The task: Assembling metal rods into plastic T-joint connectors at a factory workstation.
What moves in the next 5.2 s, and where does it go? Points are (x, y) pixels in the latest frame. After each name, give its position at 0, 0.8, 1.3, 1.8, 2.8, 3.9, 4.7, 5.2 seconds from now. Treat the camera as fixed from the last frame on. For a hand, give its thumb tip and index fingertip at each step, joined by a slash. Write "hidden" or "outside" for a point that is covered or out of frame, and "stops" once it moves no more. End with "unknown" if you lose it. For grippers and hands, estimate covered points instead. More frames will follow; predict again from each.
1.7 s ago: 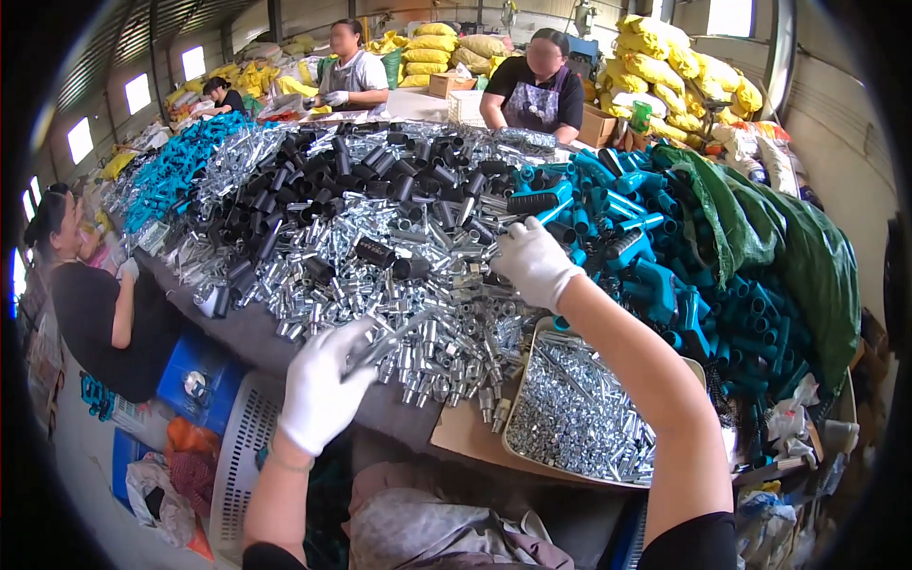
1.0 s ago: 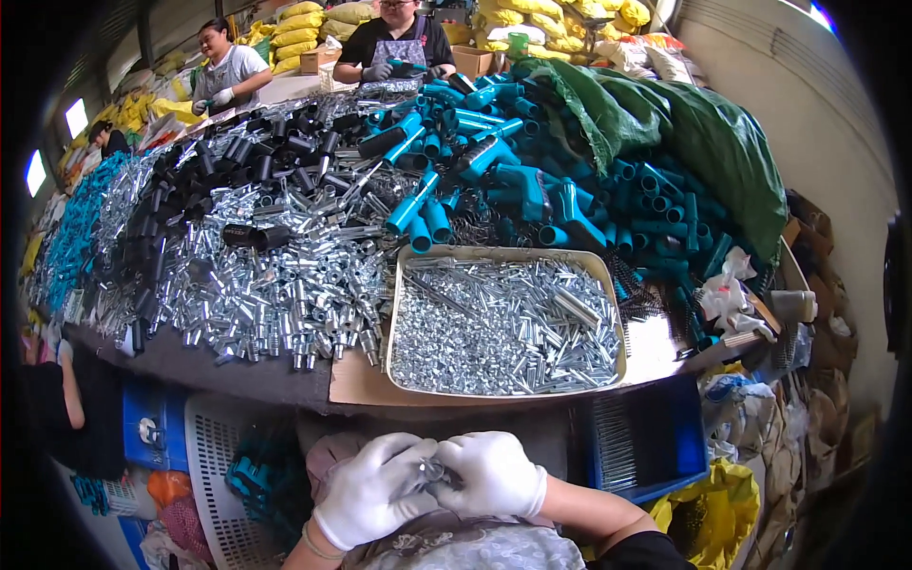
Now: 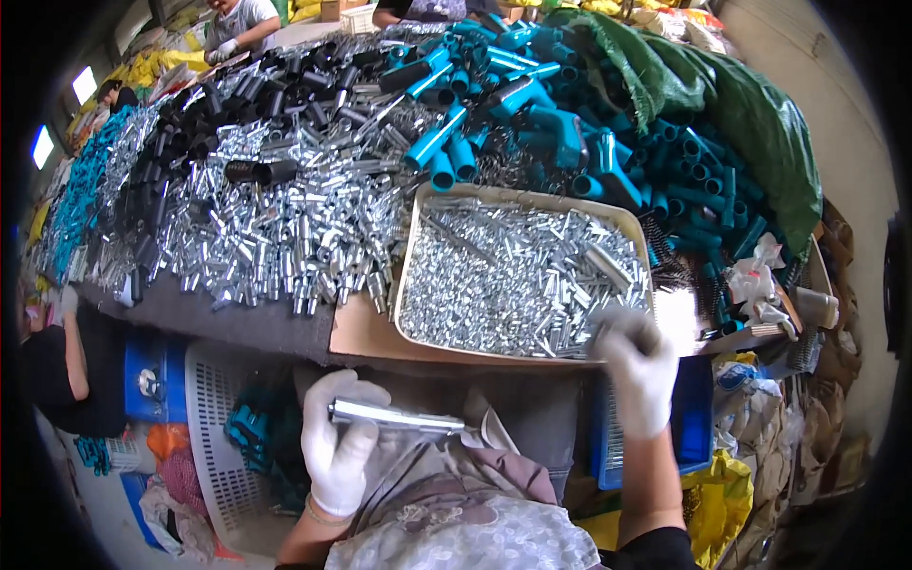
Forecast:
silver metal tube: (395, 418) (399, 403) (407, 407) (448, 447) (448, 443) (392, 416) (435, 460) (438, 459)
wide coil spring: (604, 331) (492, 406) (491, 405) (474, 435) (472, 434) (412, 388) (462, 448) (467, 448)
thin metal rod: hidden hidden hidden hidden hidden (451, 438) (516, 431) (506, 438)
left hand: (371, 424)/(351, 376) (361, 401)/(333, 356) (379, 412)/(345, 365) (436, 469)/(443, 432) (434, 454)/(442, 432) (404, 442)/(383, 412) (432, 473)/(427, 449) (443, 475)/(437, 450)
right hand: (593, 343)/(599, 337) (512, 413)/(512, 394) (500, 413)/(495, 397) (485, 446)/(475, 432) (608, 453)/(608, 451) (451, 450)/(441, 432) (524, 437)/(520, 426) (502, 452)/(496, 436)

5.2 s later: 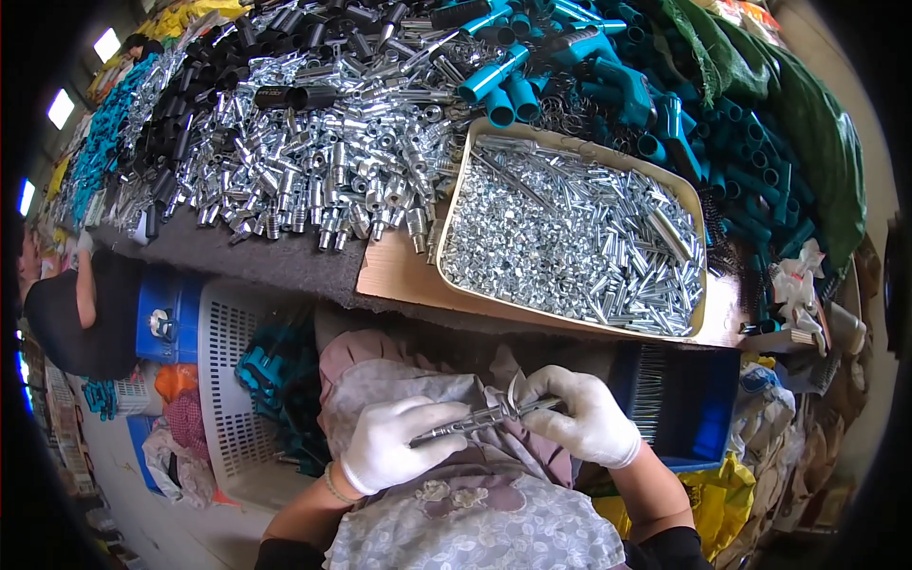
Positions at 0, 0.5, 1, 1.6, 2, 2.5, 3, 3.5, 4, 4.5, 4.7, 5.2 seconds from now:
silver metal tube: (459, 425) (461, 437) (457, 417) (459, 418) (462, 417) (455, 417) (443, 415) (453, 412) (446, 406) (444, 434) (441, 452) hidden
wide coil spring: (492, 415) (487, 431) (487, 406) (485, 406) (488, 405) (483, 404) (469, 402) (482, 399) (480, 389) hidden hidden hidden
thin metal rod: (534, 408) (512, 423) hidden hidden hidden hidden hidden hidden hidden hidden hidden hidden
teal plastic tube housing: hidden hidden hidden hidden hidden hidden (667, 114) (615, 223) (621, 288) (505, 423) (492, 444) (488, 449)
left hand: (461, 442)/(459, 414) (464, 452)/(463, 424) (464, 434)/(456, 406) (456, 434)/(450, 413) (461, 430)/(458, 406) (464, 429)/(458, 405) (447, 427)/(439, 401) (455, 423)/(453, 396) (446, 420)/(441, 392) (468, 454)/(464, 411) (468, 472)/(467, 426) (498, 467)/(507, 426)
right hand: (529, 422)/(524, 404) (498, 443)/(511, 405) (523, 428)/(517, 391) (583, 492)/(567, 471) unknown

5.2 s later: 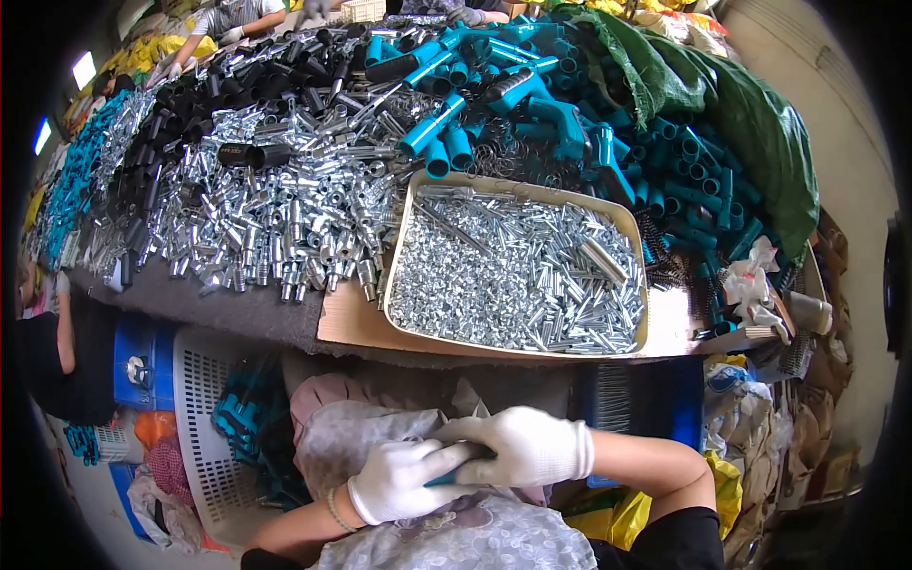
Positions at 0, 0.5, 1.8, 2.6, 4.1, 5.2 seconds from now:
teal plastic tube housing: (450, 473) (462, 455) (441, 464) (450, 434) (424, 429) (442, 422)
left hand: (464, 490)/(465, 450) (456, 480)/(457, 437) (444, 481)/(445, 445) (425, 453)/(428, 418) (428, 446)/(421, 380) (431, 452)/(422, 419)
right hand: (466, 472)/(449, 440) (544, 275)/(539, 266) (458, 481)/(460, 465) (459, 396)/(465, 367) (443, 440)/(435, 407) (503, 291)/(509, 280)

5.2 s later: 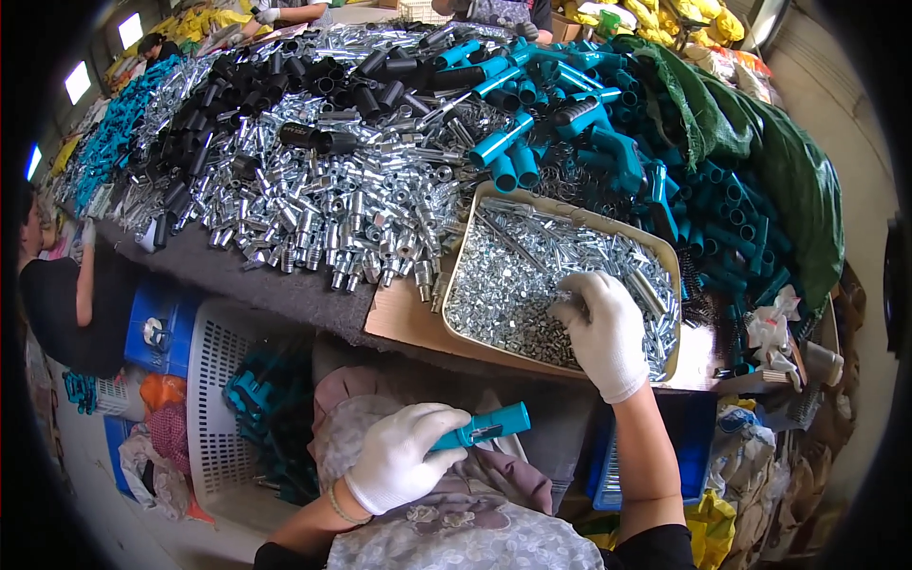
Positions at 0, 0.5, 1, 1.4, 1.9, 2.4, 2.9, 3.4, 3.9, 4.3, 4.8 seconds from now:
teal plastic tube housing: (480, 427) (469, 422) (452, 391) (456, 384) (440, 398) (352, 379) (381, 385) (460, 435) (461, 447) (461, 473) (449, 423)
black plastic grip sleeve: (336, 142) (336, 142) (336, 142) (336, 142) (336, 142) (342, 141) (413, 340) (507, 375) (492, 420) (484, 446) (445, 436)
left hand: (462, 456)/(463, 422) (465, 453)/(453, 413) (435, 418)/(446, 389) (443, 426)/(439, 386) (412, 430)/(442, 392) (319, 399)/(371, 380) (363, 408)/(387, 379) (445, 453)/(459, 431) (462, 461)/(461, 430) (462, 463)/(491, 428) (469, 463)/(457, 429)
right hand: (557, 310)/(564, 300) (544, 307)/(551, 298) (544, 336)/(548, 329) (461, 411)/(474, 409) (448, 402)/(453, 364) (345, 163)/(344, 127) (431, 363)/(434, 307) (516, 414)/(518, 318) (516, 429)/(496, 387) (521, 445)/(482, 430) (649, 379)/(657, 362)

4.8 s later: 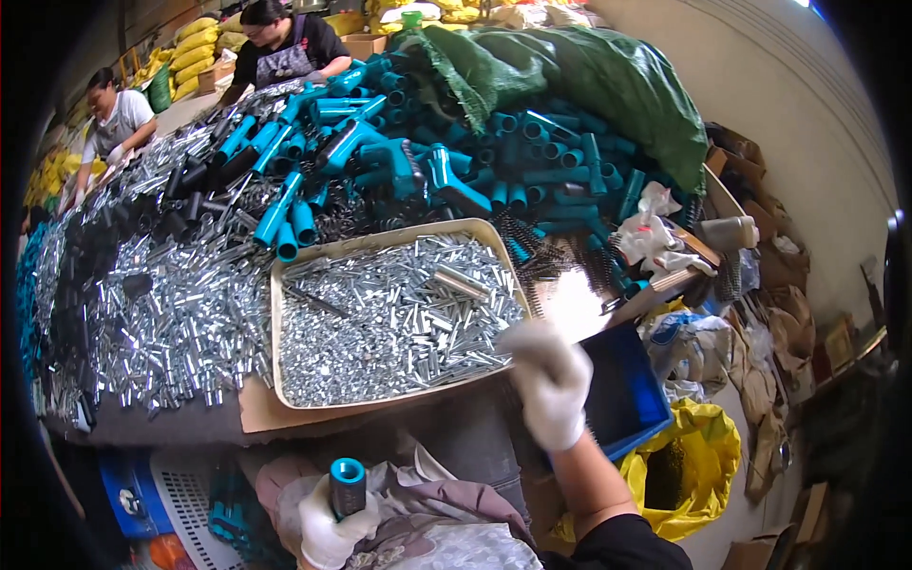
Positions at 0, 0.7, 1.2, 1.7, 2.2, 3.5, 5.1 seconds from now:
teal plastic tube housing: (346, 482) (358, 478) (383, 473) (373, 478) (383, 477) (340, 528) (317, 526)
black plastic grip sleeve: (346, 494) (357, 489) (375, 480) (365, 488) (373, 484) (350, 518) (317, 527)
narrow black spring: hidden (556, 296) (445, 416) (392, 456) (396, 462) hidden hidden
teal angled plastic handle: hidden hidden hidden hidden hidden (406, 499) (365, 511)
left hand: (379, 509)/(360, 482) (379, 504)/(362, 479) (406, 502)/(374, 458) (395, 501)/(368, 459) (407, 505)/(371, 460) (361, 541)/(341, 495) (326, 525)/(311, 503)
right hand: (508, 365)/(503, 347) (569, 285)/(571, 279) (465, 410)/(451, 400) (519, 366)/(514, 348) (542, 244)/(539, 230) (418, 503)/(373, 490) (363, 496)/(334, 482)

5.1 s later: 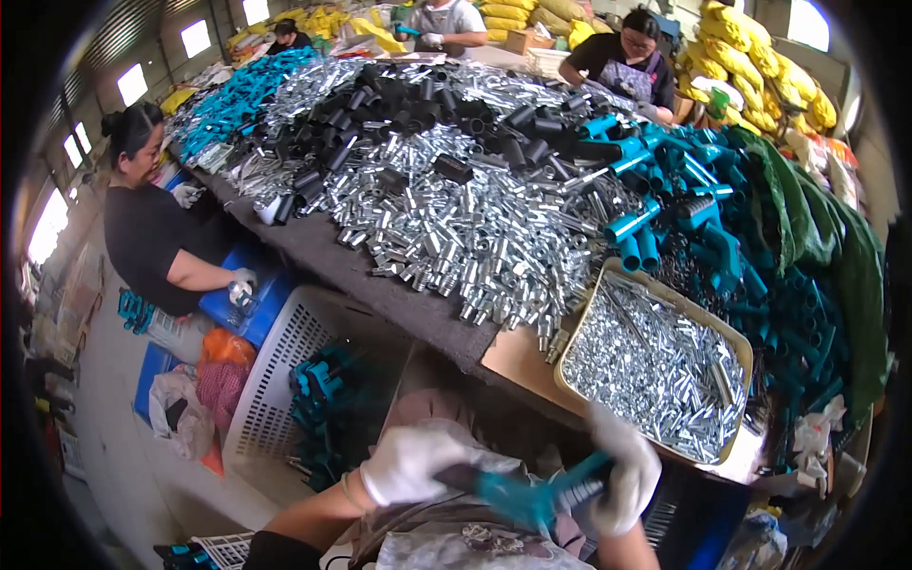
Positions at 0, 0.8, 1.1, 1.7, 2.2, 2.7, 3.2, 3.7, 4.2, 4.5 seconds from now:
silver metal tube: hidden hidden hidden (504, 442) (487, 450) (498, 470) (483, 450) (496, 479) (504, 470) (504, 469)
teal plastic tube housing: (453, 475) (465, 492) (501, 429) (516, 472) (520, 475) (529, 485) stops
black plastic grip sleeve: (459, 477) (481, 496) (518, 469) (523, 509) hidden hidden hidden hidden hidden hidden
teal angled plastic handle: (539, 497) (543, 504) (538, 512) (531, 528) (614, 486) (603, 487) (624, 489) (594, 483) (614, 482) (620, 486)
silver metal nozzle fitting: hidden hidden hidden (381, 281) (456, 426) (474, 455) (455, 434) (462, 462) (482, 457) (474, 452)
left hand: (462, 479)/(468, 455) (455, 484)/(457, 475) (468, 393)/(476, 378) (385, 282)/(379, 276) (466, 425)/(465, 421) (477, 466)/(480, 447) (467, 431)/(464, 434) (479, 471)/(470, 455) (483, 465)/(491, 448) (472, 459)/(483, 443)
right hand: (592, 490)/(561, 463) (543, 459)/(539, 450) (500, 467)/(500, 437) (499, 483)/(495, 447) (496, 480)/(510, 438) (502, 492)/(502, 460) (496, 474)/(505, 445) (499, 502)/(490, 467) (506, 491)/(506, 458) (508, 490)/(513, 456)

